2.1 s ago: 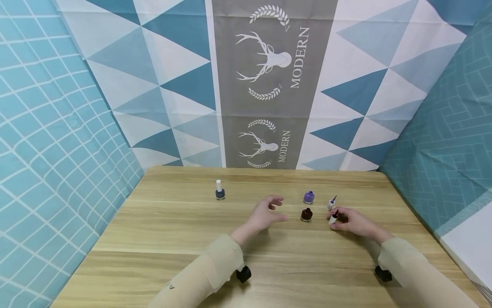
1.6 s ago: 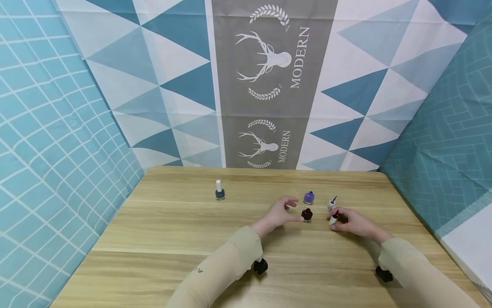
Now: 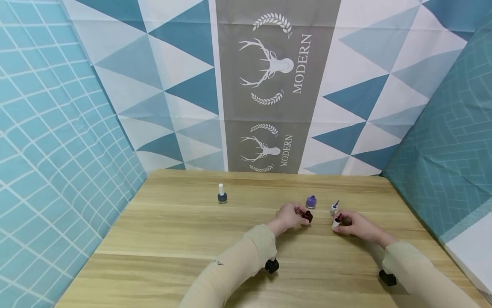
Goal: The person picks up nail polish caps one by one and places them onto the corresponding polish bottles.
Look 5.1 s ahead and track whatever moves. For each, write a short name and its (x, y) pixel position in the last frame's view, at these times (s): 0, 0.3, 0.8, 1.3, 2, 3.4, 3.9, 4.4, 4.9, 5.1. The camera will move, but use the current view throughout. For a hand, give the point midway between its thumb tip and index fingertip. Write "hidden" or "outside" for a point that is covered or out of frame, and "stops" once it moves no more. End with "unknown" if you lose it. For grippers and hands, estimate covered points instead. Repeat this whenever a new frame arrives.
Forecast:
dark red nail polish bottle: (307, 217) (306, 215) (298, 210) (292, 207) (283, 205) (269, 205) (274, 206) (275, 209) stops
white cap with dark red brush: (336, 223) (336, 223) (335, 220) (333, 214) (330, 202) (313, 179) (306, 181) (305, 187) (303, 191) (302, 191)
left hand: (305, 220) (303, 218) (297, 215) (290, 210) (281, 207) (266, 207) (272, 208) (273, 211) stops
right hand: (332, 227) (333, 227) (332, 224) (331, 220) (326, 209) (310, 184) (306, 185) (305, 192) stops

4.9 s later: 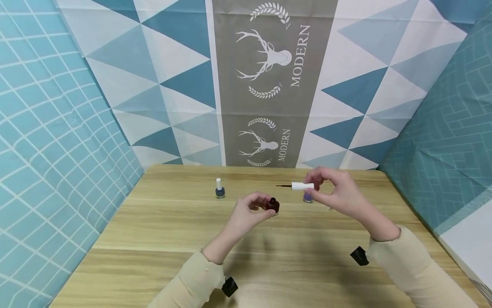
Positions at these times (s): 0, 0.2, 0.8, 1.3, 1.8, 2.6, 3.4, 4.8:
white cap with dark red brush: (301, 186) (300, 186) (300, 187) (299, 189) (295, 189) (291, 195) (288, 196) (285, 191)
right hand: (303, 189) (303, 188) (301, 187) (299, 188) (295, 190) (289, 195) (284, 195) (279, 190)

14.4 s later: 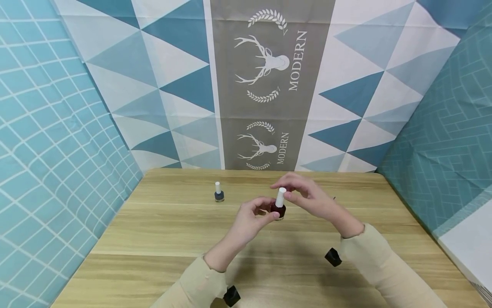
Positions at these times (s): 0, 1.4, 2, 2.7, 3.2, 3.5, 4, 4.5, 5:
dark red nail polish bottle: (278, 210) (278, 209) (265, 201) (226, 190) (209, 191) (204, 192) (202, 194) (202, 197) (202, 199)
white cap with dark red brush: (281, 197) (280, 196) (266, 189) (224, 182) (206, 183) (202, 185) (200, 186) (199, 188) (199, 191)
left hand: (276, 210) (276, 210) (264, 200) (221, 191) (203, 192) (199, 193) (197, 193) (196, 198) (196, 200)
right hand: (274, 194) (274, 195) (284, 177) (325, 174) (342, 182) (344, 187) (335, 198) (325, 204) (326, 207)

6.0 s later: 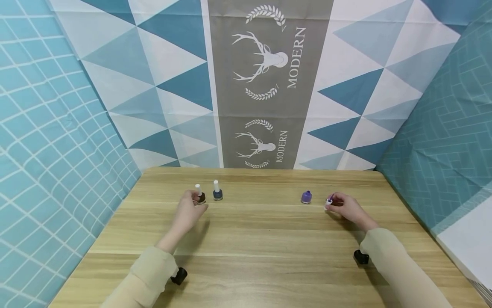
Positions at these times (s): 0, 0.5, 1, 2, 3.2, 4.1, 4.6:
left hand: (197, 200) (230, 196) (264, 193) (295, 191) (307, 199) stops

